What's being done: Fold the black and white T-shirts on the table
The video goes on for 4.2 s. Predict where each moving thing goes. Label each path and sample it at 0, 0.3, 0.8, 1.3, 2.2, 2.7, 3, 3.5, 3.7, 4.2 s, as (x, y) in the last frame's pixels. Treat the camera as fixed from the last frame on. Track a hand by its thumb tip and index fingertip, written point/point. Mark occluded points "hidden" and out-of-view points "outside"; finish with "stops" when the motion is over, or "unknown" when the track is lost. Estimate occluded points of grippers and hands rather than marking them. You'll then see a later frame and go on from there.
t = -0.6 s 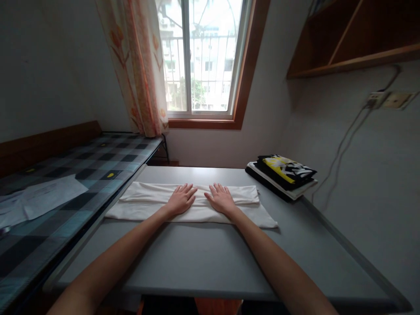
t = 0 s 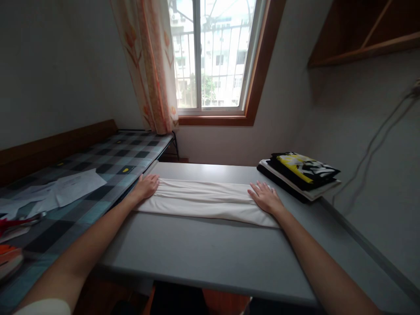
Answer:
white T-shirt: (205, 199) (205, 199) (205, 200) (206, 200) (220, 202) (221, 202) (219, 201) (220, 195) stops
left hand: (159, 183)/(161, 178) (152, 182)/(153, 179) (149, 185)/(145, 184) unknown
right hand: (249, 191)/(251, 184) (254, 192)/(254, 185) (256, 191)/(255, 187) (256, 191)/(255, 187) (257, 192)/(255, 187) (251, 193)/(250, 187) (237, 196)/(236, 188) (244, 186)/(243, 181) (264, 186)/(269, 188) (261, 188)/(267, 192)

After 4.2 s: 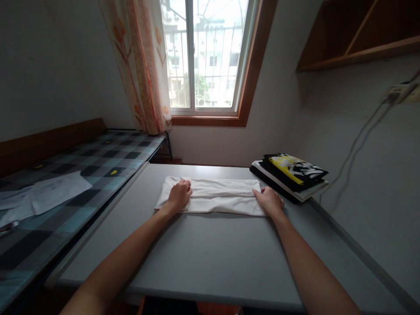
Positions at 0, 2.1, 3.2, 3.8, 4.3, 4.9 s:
white T-shirt: (215, 197) (196, 193) (196, 194) (199, 195) stops
left hand: (189, 189)/(190, 189) (197, 194)/(195, 193) (193, 192)/(195, 191) (199, 189)/(199, 184) (203, 207)/(210, 197) (203, 208)/(210, 195)

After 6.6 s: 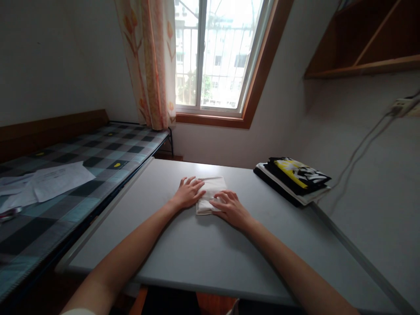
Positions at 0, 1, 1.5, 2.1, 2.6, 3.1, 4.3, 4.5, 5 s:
white T-shirt: (210, 194) (207, 189) (210, 187) (234, 186) (312, 145) (302, 167) (300, 171) stops
left hand: (205, 192)/(205, 185) (207, 196)/(204, 183) (207, 202)/(209, 197) (193, 180)/(196, 182) (196, 184)/(196, 189) (197, 187)/(197, 192) (204, 197)/(202, 184) stops
right hand: (214, 212)/(210, 204) (208, 191)/(211, 181) (210, 202)/(210, 190) (237, 183)/(235, 182) (299, 154)/(301, 148) (275, 174)/(281, 162) unknown

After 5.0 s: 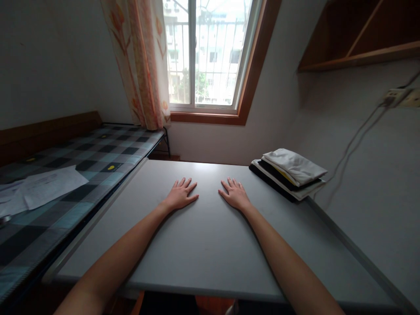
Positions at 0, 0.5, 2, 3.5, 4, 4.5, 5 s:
white T-shirt: (293, 166) (293, 166) (246, 148) (206, 198) (209, 193) (222, 184) (224, 168)
left hand: (198, 196)/(197, 183) (198, 196)/(197, 184) (197, 193)/(196, 184) (203, 196)/(195, 203) (206, 202)/(204, 196) (199, 187)/(198, 186) (161, 160)/(157, 161)

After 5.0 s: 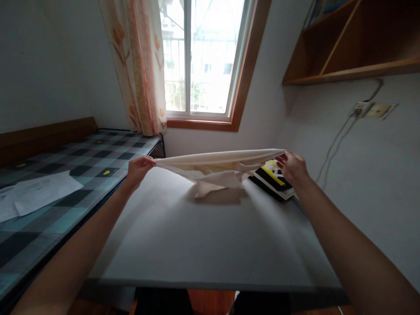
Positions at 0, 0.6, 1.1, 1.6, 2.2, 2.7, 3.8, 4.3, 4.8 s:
white T-shirt: (217, 170) (202, 189) (169, 186) (142, 183) (139, 186) stops
black T-shirt with yellow and white print: (274, 172) (274, 172) (278, 169) (276, 167) (249, 173) (243, 186) (201, 202) (219, 198) (210, 206)
left hand: (159, 163)/(155, 165) (192, 161)/(193, 159) unknown
right hand: (282, 148)/(282, 152) (215, 148)/(215, 153) (266, 179)/(280, 170) (273, 171)/(276, 172) (251, 168)/(252, 167) (242, 177)/(246, 181) (208, 190)/(204, 183) (253, 175)/(250, 169) (218, 186)/(216, 186)

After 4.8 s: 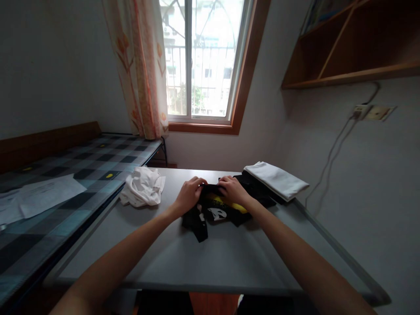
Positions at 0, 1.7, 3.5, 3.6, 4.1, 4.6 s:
black T-shirt with yellow and white print: (211, 208) (158, 171) (143, 183) stops
plain black T-shirt: (255, 196) (255, 196) (200, 195) (199, 196) (202, 196) (203, 200)
left hand: (201, 188)/(208, 186) (132, 146)/(127, 138) (207, 173)/(202, 156) (205, 179)/(200, 155) (193, 173)/(195, 169) (202, 181)/(201, 173)
right hand: (219, 188)/(217, 189) (227, 167)/(229, 168) (199, 172)/(203, 163) (199, 177)/(202, 166) (228, 176)/(227, 175) (214, 171)/(216, 169)

